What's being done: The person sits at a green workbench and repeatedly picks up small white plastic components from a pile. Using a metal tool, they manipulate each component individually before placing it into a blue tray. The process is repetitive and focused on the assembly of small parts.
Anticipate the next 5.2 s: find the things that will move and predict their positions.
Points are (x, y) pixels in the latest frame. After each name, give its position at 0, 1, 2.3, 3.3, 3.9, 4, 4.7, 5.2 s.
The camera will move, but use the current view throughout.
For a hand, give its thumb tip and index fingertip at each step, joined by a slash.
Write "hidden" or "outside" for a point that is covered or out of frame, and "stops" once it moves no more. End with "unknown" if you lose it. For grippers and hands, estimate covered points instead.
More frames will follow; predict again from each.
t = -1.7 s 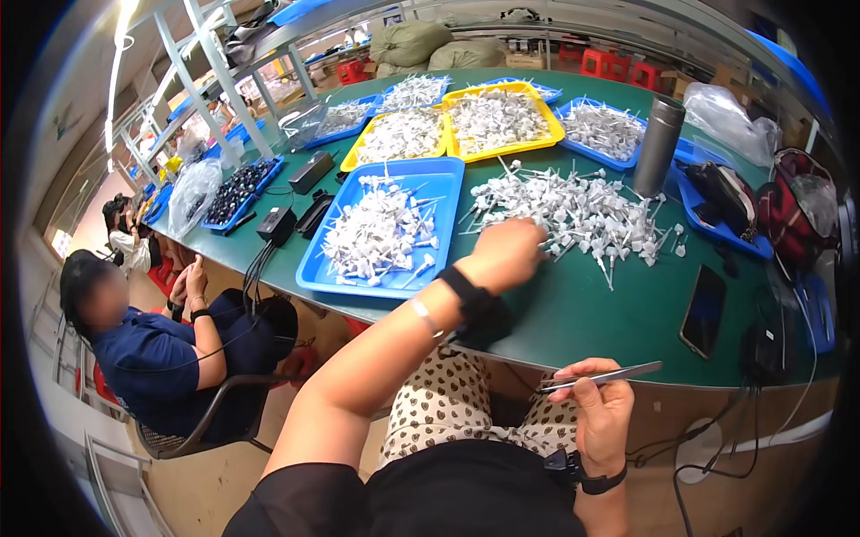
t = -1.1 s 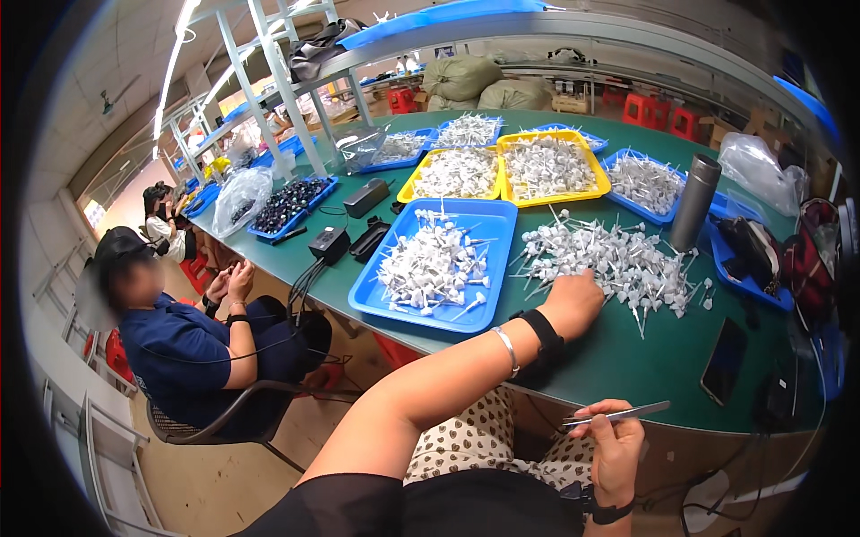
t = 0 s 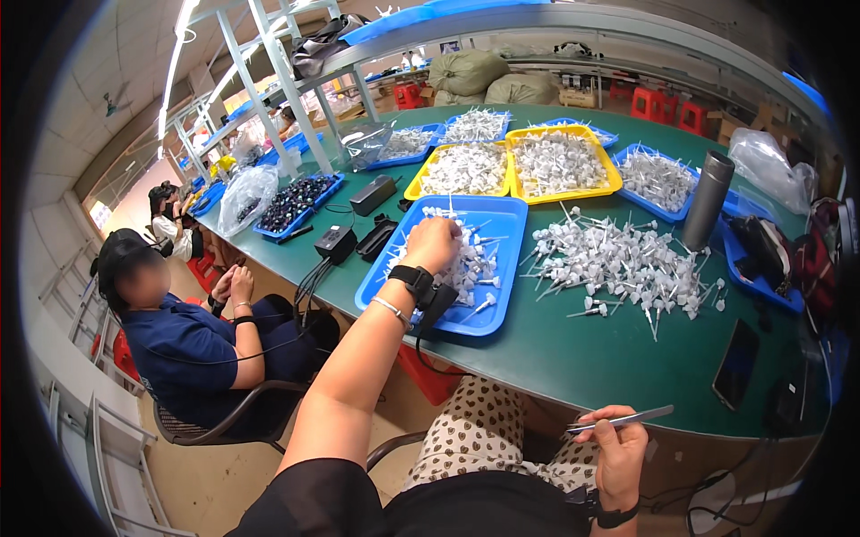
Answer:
metal tweezers: (623, 419) (615, 421) (610, 427) (611, 429) outside outside (640, 437) (599, 436)
white plastic stemmed component: (456, 235) (481, 291) (521, 384) hidden hidden hidden hidden hidden
white plastic stemmed component: (589, 305) (589, 305) (589, 305) (589, 305) (585, 333) (584, 336) (578, 368) (547, 425)
left hand: (458, 244)/(455, 235) (480, 305)/(480, 272) (518, 398)/(522, 358) (509, 272)/(508, 247) (586, 302)/(585, 302) (587, 304)/(586, 303) (575, 378)/(581, 375) (544, 433)/(546, 427)
right hand: (599, 419)/(597, 412) (591, 421)/(591, 415) (588, 427)/(587, 415) (581, 432)/(581, 417) outside outside (618, 439)/(623, 417) (573, 434)/(575, 423)

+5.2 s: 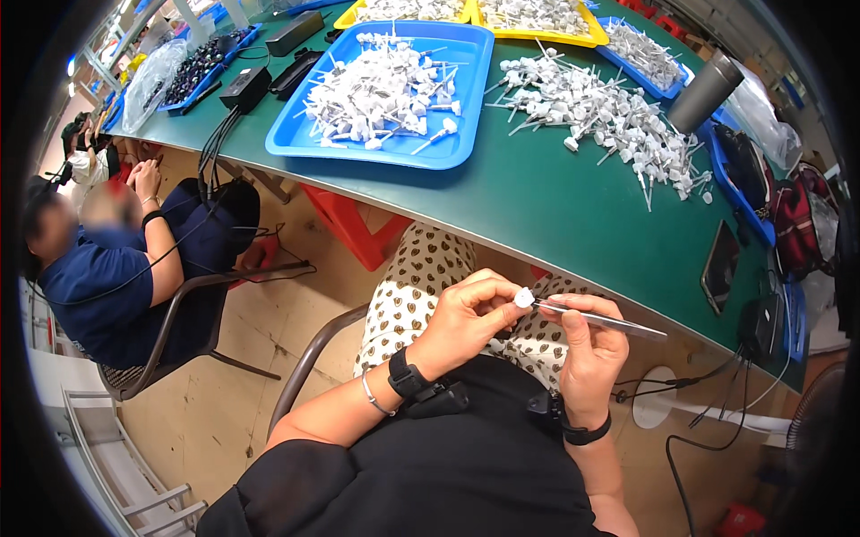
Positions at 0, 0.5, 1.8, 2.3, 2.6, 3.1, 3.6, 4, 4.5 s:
metal tweezers: (599, 318) (589, 324) (586, 323) (595, 322) (594, 323) (591, 328) (586, 329) stops
white plastic stemmed component: (524, 298) (522, 306) (522, 318) (523, 308) (517, 313) (515, 318) (521, 312) stops
right hand: (567, 314)/(567, 299) (546, 312)/(549, 301) (539, 313)/(542, 308) (550, 312)/(554, 301) (550, 313)/(555, 302) (544, 320)/(550, 309) (539, 316)/(544, 308) stops

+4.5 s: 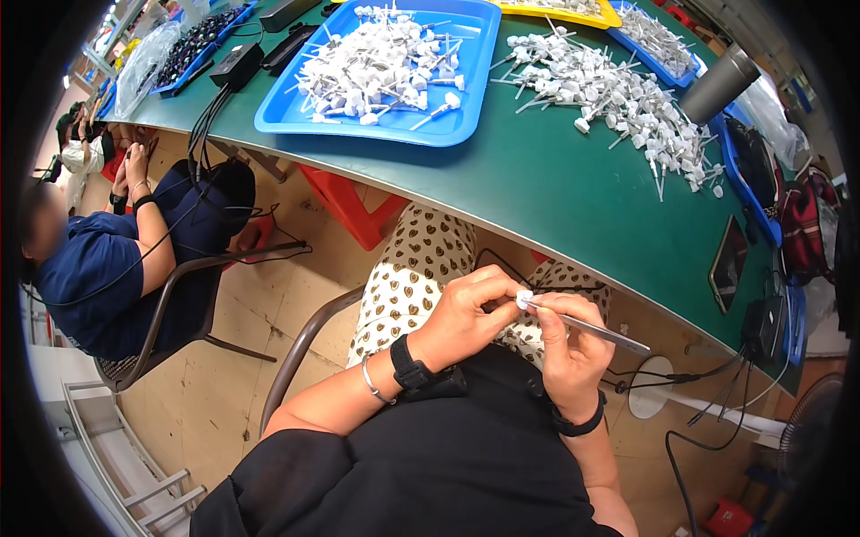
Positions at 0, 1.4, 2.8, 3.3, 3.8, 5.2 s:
metal tweezers: (589, 328) (595, 313) (596, 323) (595, 319) (594, 320) (649, 326)
left hand: (520, 305)/(525, 293) (517, 307)/(524, 297) (521, 304)/(528, 297) (518, 305)/(526, 297) (521, 307)/(525, 300) (340, 75)/(357, 21)
right hand: (539, 310)/(544, 302) (553, 301)/(552, 292) (546, 307)/(551, 297) (545, 302)/(550, 296) (544, 304)/(546, 298) (612, 306)/(618, 294)

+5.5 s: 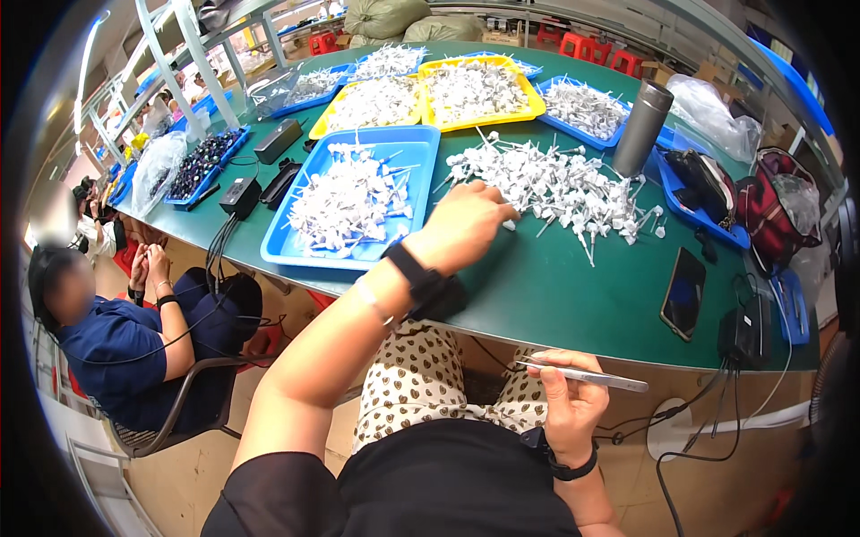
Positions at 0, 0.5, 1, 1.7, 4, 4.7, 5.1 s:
metal tweezers: (585, 376) (586, 373) (553, 380) (538, 381) stops
white plastic stemmed component: (509, 224) (520, 238) (474, 376) (478, 368) (481, 378) stops
left hand: (483, 221)/(512, 218) (514, 252)/(524, 232) (477, 380)/(485, 363) (478, 379)/(484, 363) (479, 383)/(481, 376) stops
right hand: (541, 368)/(548, 357) (548, 366)/(553, 356) (517, 380)/(520, 365) (497, 379)/(502, 367) (498, 373)/(499, 367) stops

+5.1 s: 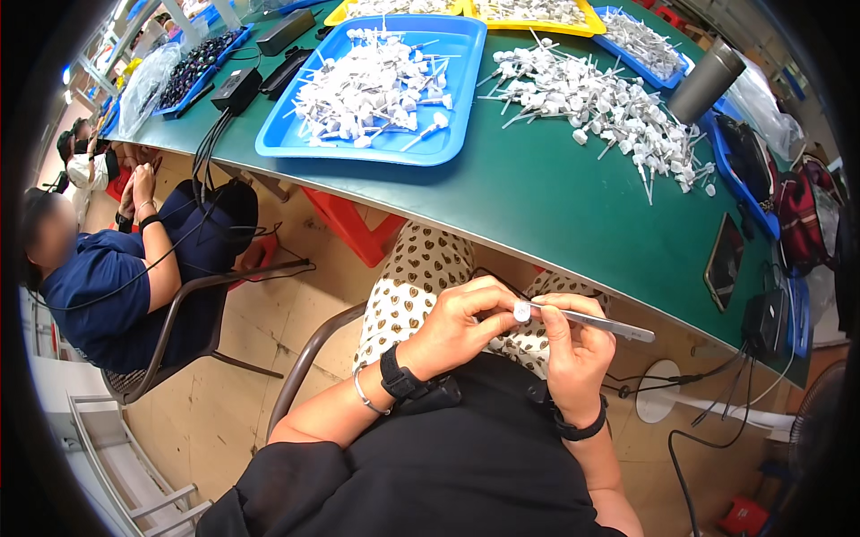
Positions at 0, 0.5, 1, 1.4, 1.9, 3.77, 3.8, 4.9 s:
white plastic stemmed component: (523, 311) (519, 312) (516, 311) (520, 313) (519, 311) (514, 307) (513, 306) (503, 314)
left hand: (517, 318)/(523, 309) (514, 318)/(520, 309) (512, 318)/(518, 309) (515, 318)/(521, 310) (515, 317)/(520, 310) (511, 314)/(519, 305) (510, 314)/(519, 305) (495, 310)/(512, 299)

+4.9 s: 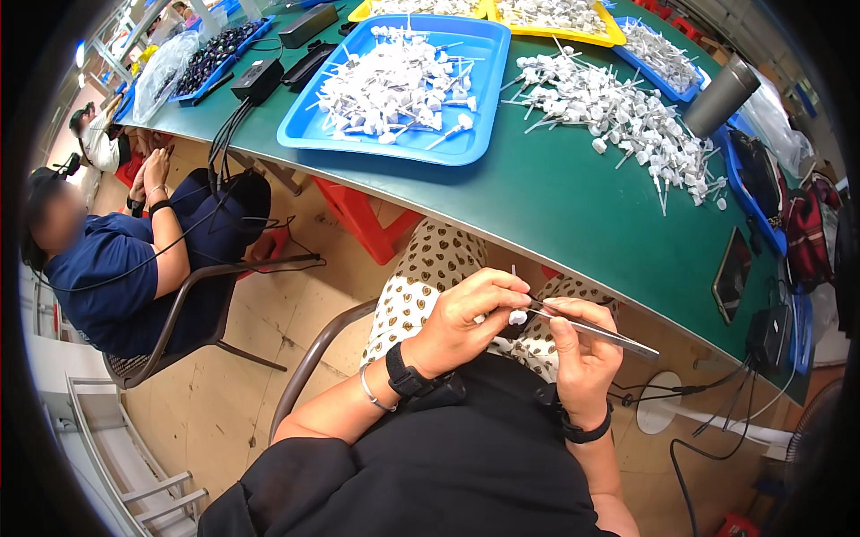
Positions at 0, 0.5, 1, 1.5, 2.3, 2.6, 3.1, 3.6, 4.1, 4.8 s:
metal tweezers: (594, 330) (625, 331) (633, 332) (654, 325) (654, 321) (652, 327) (647, 325) (682, 323) (631, 332) (597, 334)
white plastic stemmed component: (517, 315) (432, 98) hidden hidden hidden hidden hidden hidden hidden hidden
bunch of white plastic components: (540, 97) (540, 97) (566, 95) (600, 150) (581, 204) stops
white plastic stemmed component: hidden hidden hidden hidden hidden hidden hidden (547, 139) (537, 317) (526, 303)
left hand: (509, 312)/(526, 302) (423, 111)/(438, 86) (575, 124)/(561, 81) (588, 195)/(591, 141) (591, 123)/(583, 88) (589, 147)/(589, 115) (537, 165)/(531, 159) (536, 153)/(534, 149) (532, 322)/(535, 315) (523, 316)/(534, 298)
right hand: (549, 320)/(558, 307) (583, 319)/(592, 302) (590, 316)/(601, 301) (612, 306)/(622, 294) (611, 301)/(618, 291) (608, 307)/(615, 296) (601, 307)/(608, 297) (650, 302)/(653, 290) (601, 327)/(602, 306) (557, 322)/(560, 308)

